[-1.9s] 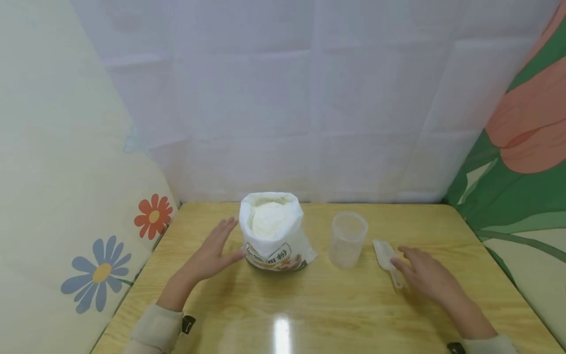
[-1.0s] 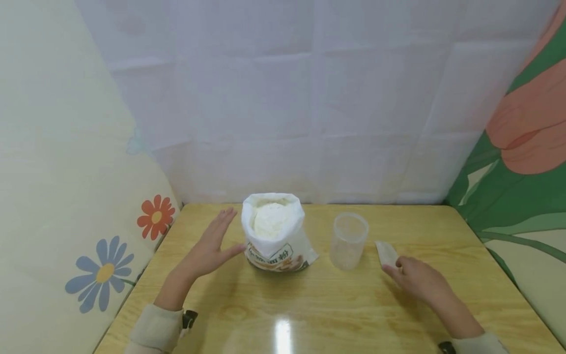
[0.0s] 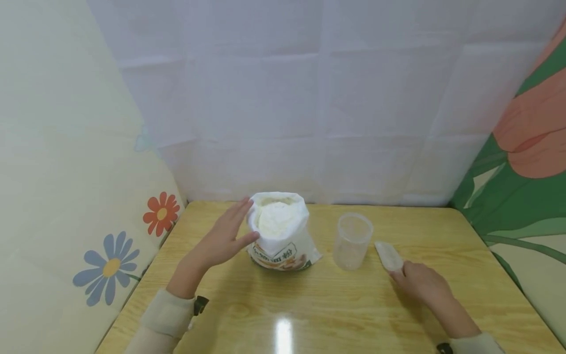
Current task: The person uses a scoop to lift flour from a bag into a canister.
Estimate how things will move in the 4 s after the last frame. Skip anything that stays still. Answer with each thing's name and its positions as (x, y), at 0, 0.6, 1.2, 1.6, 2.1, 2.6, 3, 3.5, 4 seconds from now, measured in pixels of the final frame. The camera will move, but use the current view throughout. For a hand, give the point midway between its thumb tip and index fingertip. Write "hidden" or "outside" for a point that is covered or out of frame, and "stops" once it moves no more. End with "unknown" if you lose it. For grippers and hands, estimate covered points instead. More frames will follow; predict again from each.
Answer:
translucent white plastic scoop: (390, 258) (395, 255) (403, 230) (394, 209) (372, 194) (352, 199) (341, 200) (326, 199) (317, 200)
right hand: (404, 279) (416, 269) (428, 242) (419, 220) (398, 203) (377, 206) (366, 202) (349, 200) (339, 200)

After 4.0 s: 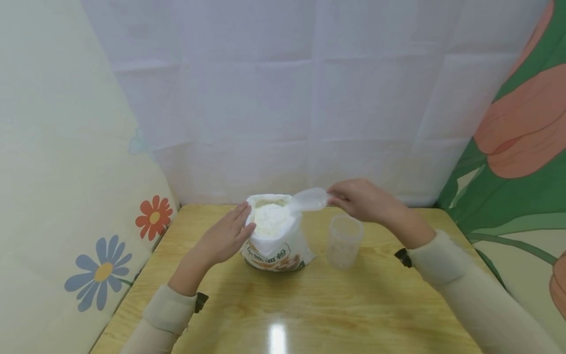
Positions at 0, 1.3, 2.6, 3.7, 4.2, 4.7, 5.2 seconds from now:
translucent white plastic scoop: (310, 201) (295, 204) (277, 211) (269, 213) (270, 214) (273, 212) (278, 211)
right hand: (331, 200) (311, 199) (290, 213) (279, 218) (282, 216) (289, 211) (295, 206)

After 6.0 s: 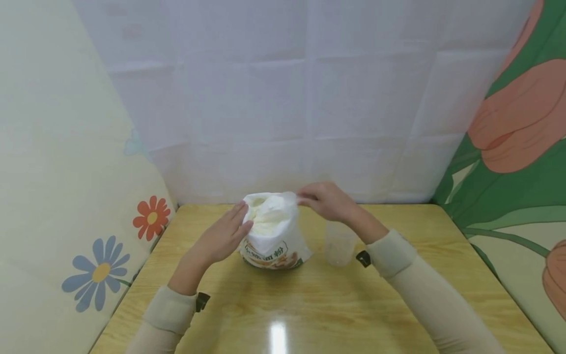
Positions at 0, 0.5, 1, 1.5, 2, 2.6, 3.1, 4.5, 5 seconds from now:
translucent white plastic scoop: (279, 205) (287, 201) (303, 198) (317, 199) (333, 202) (350, 208) (357, 213) stops
right hand: (299, 201) (306, 198) (324, 197) (340, 198) (356, 202) (374, 209) (381, 214) (378, 215) (376, 214)

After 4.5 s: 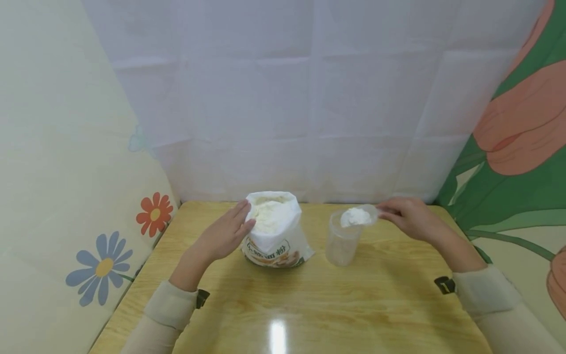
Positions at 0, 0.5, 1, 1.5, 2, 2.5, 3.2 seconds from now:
translucent white plastic scoop: (360, 215) (359, 216) (358, 216) (357, 216) (359, 212) (345, 201) (310, 194)
right hand: (382, 215) (380, 214) (376, 211) (375, 210) (378, 207) (366, 196) (329, 187)

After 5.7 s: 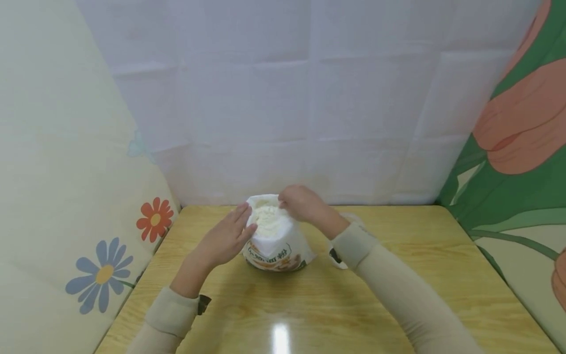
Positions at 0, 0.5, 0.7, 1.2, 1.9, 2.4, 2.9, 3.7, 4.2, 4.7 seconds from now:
translucent white plastic scoop: (275, 211) (273, 212) (272, 213) (274, 212) (276, 210) (279, 208) (282, 203) (289, 201) (297, 201) (313, 198)
right hand: (281, 205) (280, 207) (281, 208) (285, 206) (292, 205) (297, 204) (300, 201) (308, 200) (318, 199) (336, 198)

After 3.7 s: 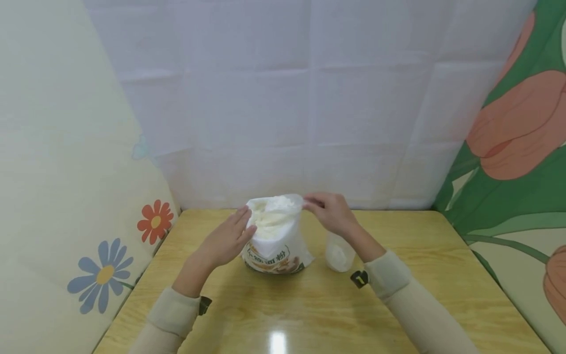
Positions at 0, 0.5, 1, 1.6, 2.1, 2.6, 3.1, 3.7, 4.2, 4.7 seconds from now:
translucent white plastic scoop: (286, 204) (294, 204) (308, 201) (329, 202) (343, 206) (354, 210) (360, 216) (366, 221) stops
right hand: (304, 203) (314, 202) (331, 201) (353, 204) (368, 208) (380, 213) (386, 218) (393, 223) (391, 224) (388, 222)

